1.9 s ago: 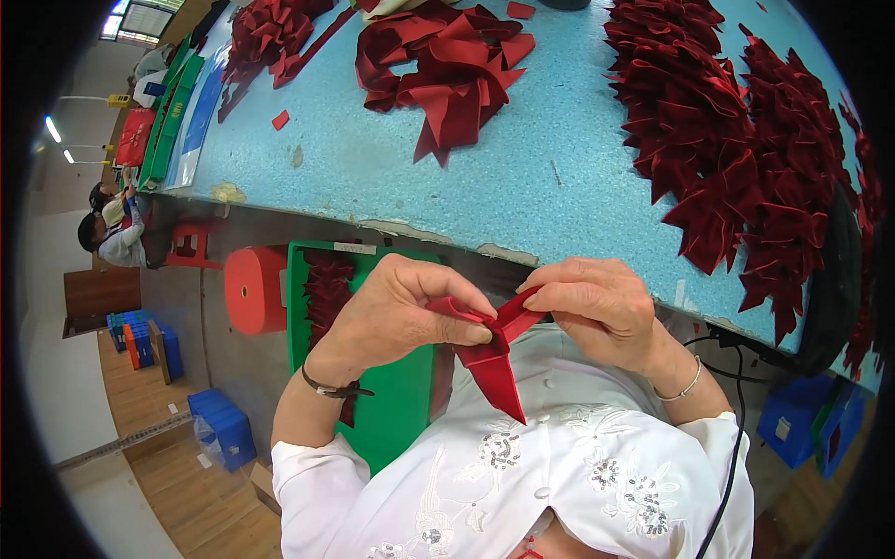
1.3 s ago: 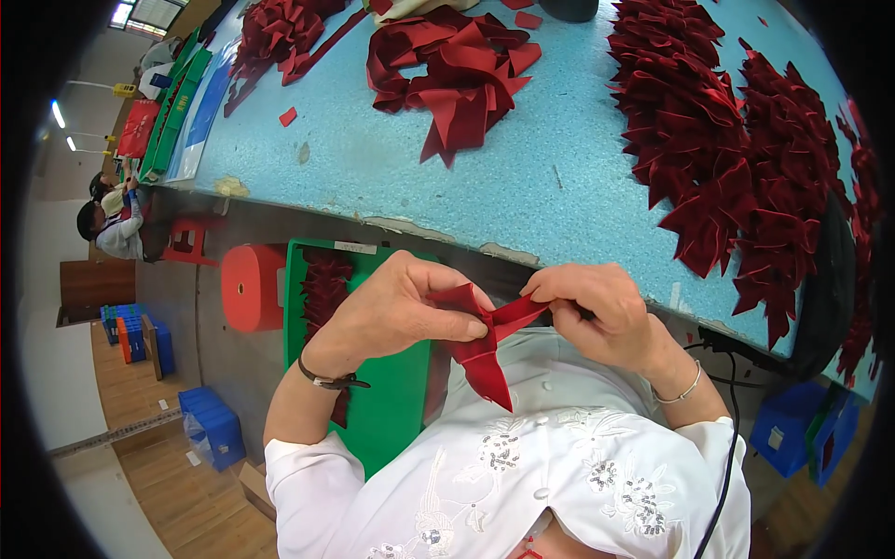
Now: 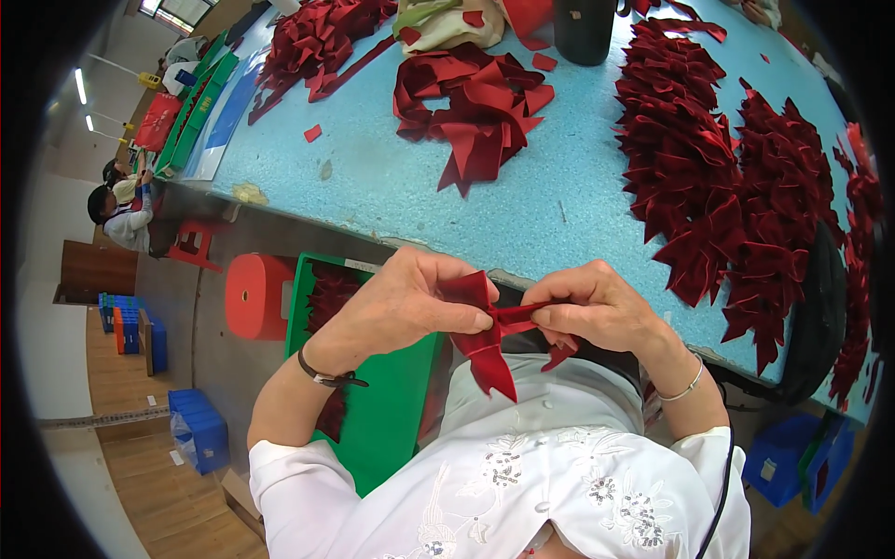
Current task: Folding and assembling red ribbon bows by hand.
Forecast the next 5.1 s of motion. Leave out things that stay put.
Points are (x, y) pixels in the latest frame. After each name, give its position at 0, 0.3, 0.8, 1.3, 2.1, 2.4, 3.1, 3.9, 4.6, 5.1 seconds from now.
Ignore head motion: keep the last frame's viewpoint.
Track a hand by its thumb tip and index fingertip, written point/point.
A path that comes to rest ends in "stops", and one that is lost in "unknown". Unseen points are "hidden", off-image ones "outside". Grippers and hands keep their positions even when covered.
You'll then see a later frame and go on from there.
red velvet ribbon: (492, 324) (496, 300) (493, 255) (532, 243) (558, 212) (549, 224) (511, 300) (526, 399) (585, 295) (617, 227)
left hand: (489, 324)/(499, 304) (487, 301)/(493, 285) (494, 251)/(486, 231) (530, 243)/(521, 221) (531, 199)/(508, 173) (527, 206)/(509, 180) (477, 284)/(473, 242) (502, 417)/(521, 343) (572, 273)/(554, 224) (615, 226)/(588, 175)
right hand: (546, 317)/(528, 323) (543, 287)/(523, 284) (535, 297)/(516, 259) (561, 294)/(548, 248) (579, 257)/(560, 257) (551, 277)/(540, 281) (484, 319)/(484, 295) (537, 382)/(549, 375) (584, 359)/(581, 309) (618, 259)/(622, 231)

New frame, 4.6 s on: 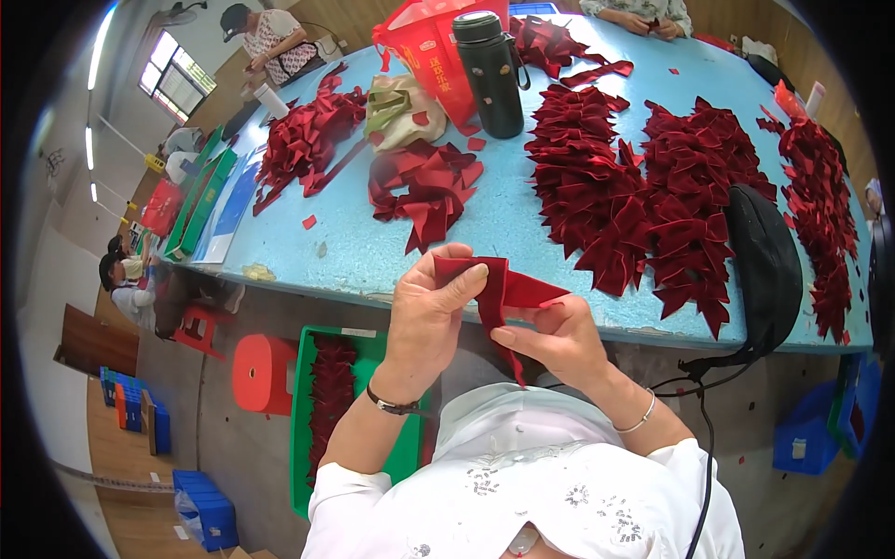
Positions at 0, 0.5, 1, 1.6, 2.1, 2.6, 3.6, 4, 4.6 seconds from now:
red velvet ribbon: (494, 285) (521, 243) (526, 228) (517, 237) (525, 235) (555, 234) (520, 229) (516, 230) (526, 232)
left hand: (477, 269)/(466, 246) (517, 242)/(495, 214) (518, 232)/(502, 208) (498, 228)/(491, 212) (524, 245)/(519, 227) (546, 245)/(538, 221) (524, 277)/(522, 269) (485, 280)/(487, 268) (499, 282)/(504, 265)
right hand: (503, 330)/(496, 298) (528, 265)/(529, 247) (532, 241)/(531, 230) (534, 240)/(528, 239) (538, 231)/(535, 225) (562, 236)/(557, 227) (529, 221)/(528, 217) (531, 228)/(527, 218) (537, 239)/(537, 233)

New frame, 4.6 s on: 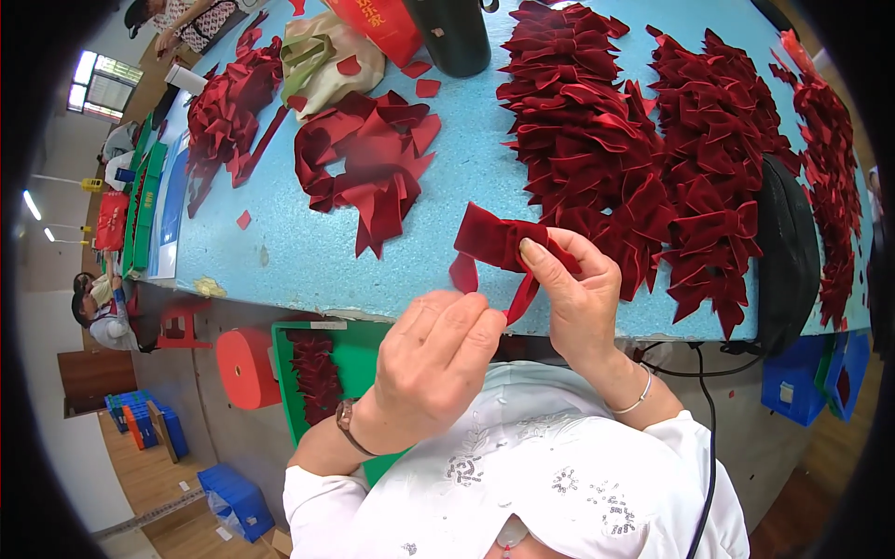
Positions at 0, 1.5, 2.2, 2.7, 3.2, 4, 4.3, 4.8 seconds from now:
red velvet ribbon: (513, 245) (506, 258) (531, 240) (538, 235) (532, 241) (522, 237) (517, 235) (509, 241)
left hand: (483, 323)/(488, 312) (487, 277)/(493, 257) (513, 311)/(504, 271) (512, 301)/(518, 280) (484, 305)/(490, 281) (483, 254)/(475, 229) (487, 250)/(478, 226) (500, 264)/(497, 242)
right hand: (529, 250)/(526, 234) (534, 261)/(514, 247) (543, 248)/(538, 222) (553, 243)/(549, 216) (549, 248)/(543, 221) (536, 259)/(535, 236) (533, 248)/(529, 234) (524, 261)/(523, 241)

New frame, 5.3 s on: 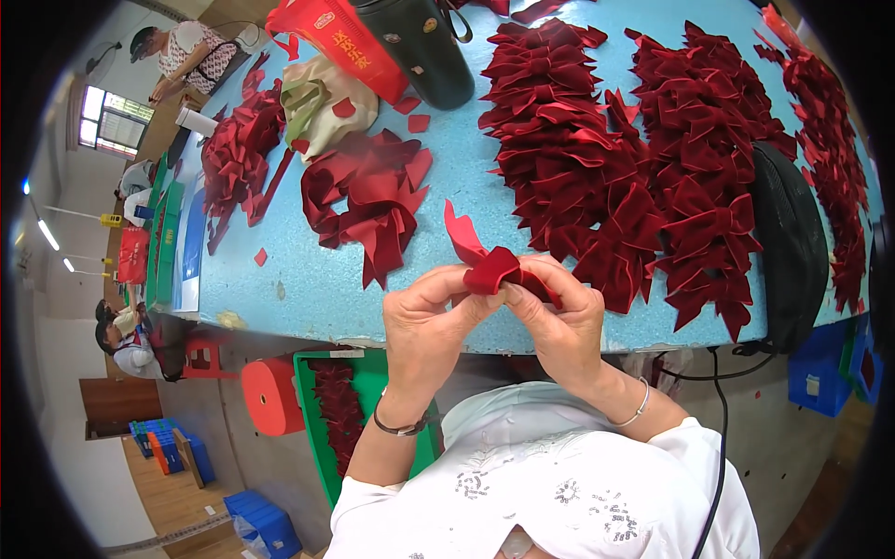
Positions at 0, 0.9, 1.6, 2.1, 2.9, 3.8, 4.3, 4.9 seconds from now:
red velvet ribbon: (494, 270) (492, 270) (485, 264) (486, 266) (482, 281) stops
left hand: (497, 293)/(492, 269) (499, 297)/(491, 269) (476, 285)/(473, 263) (492, 295)/(484, 265) (492, 309)/(484, 282) (484, 305)/(482, 286) (493, 303)/(485, 283) (492, 310)/(493, 286)

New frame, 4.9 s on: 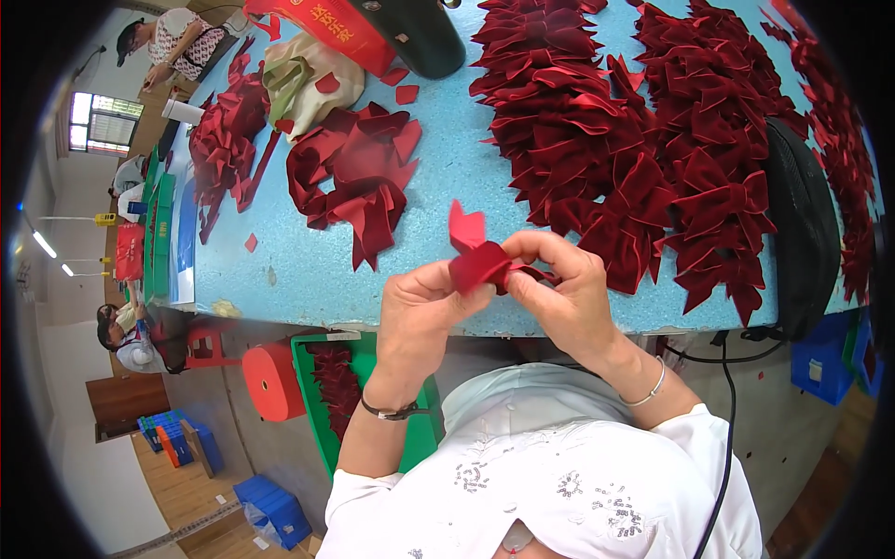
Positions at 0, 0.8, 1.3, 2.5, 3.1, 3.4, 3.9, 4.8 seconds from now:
red velvet ribbon: (481, 266) (472, 259) (472, 259) (486, 250) (485, 258) (481, 264) (496, 261) (497, 281)
left hand: (489, 293)/(490, 266) (477, 282)/(482, 258) (478, 281)/(481, 256) (485, 278)/(480, 251) (485, 284)/(490, 268) (483, 289)/(486, 268) (503, 300)/(466, 239) (486, 310)/(430, 287)
right hand: (504, 280)/(505, 257) (516, 275)/(504, 267) (507, 272)/(502, 258) (497, 275)/(497, 250) (500, 282)/(497, 261) (500, 288)/(499, 267) (521, 287)/(517, 273) (529, 307)/(521, 293)

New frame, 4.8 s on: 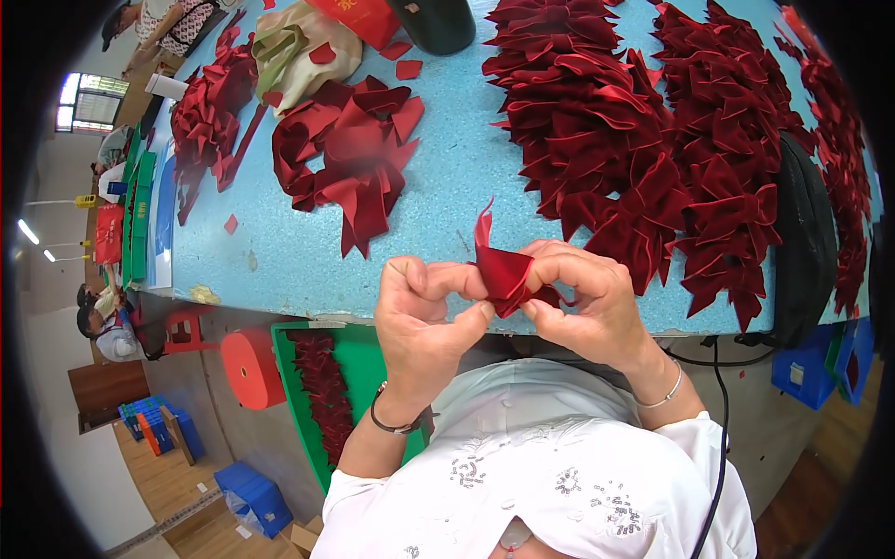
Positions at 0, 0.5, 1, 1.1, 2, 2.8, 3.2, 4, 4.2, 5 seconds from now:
red velvet ribbon: (505, 277) (507, 272) (524, 278) (534, 280) (513, 317) (520, 331) (516, 339) (526, 345) (528, 328) (509, 322)
left hand: (492, 307)/(432, 280) (489, 303)/(434, 280) (496, 308)/(444, 278) (477, 298)/(433, 258) (481, 330)/(477, 316) (483, 332)/(472, 307) (487, 325)/(468, 295) (522, 332)/(530, 289) (525, 320)/(527, 283) (487, 305)/(490, 274)
right hand: (537, 305)/(530, 290) (542, 310)/(538, 297) (563, 305)/(557, 280) (575, 302)/(565, 279) (554, 333)/(556, 315) (558, 345)/(558, 333) (550, 348)/(553, 336) (561, 344)/(557, 334) (552, 323)/(549, 313) (537, 332)/(533, 309)

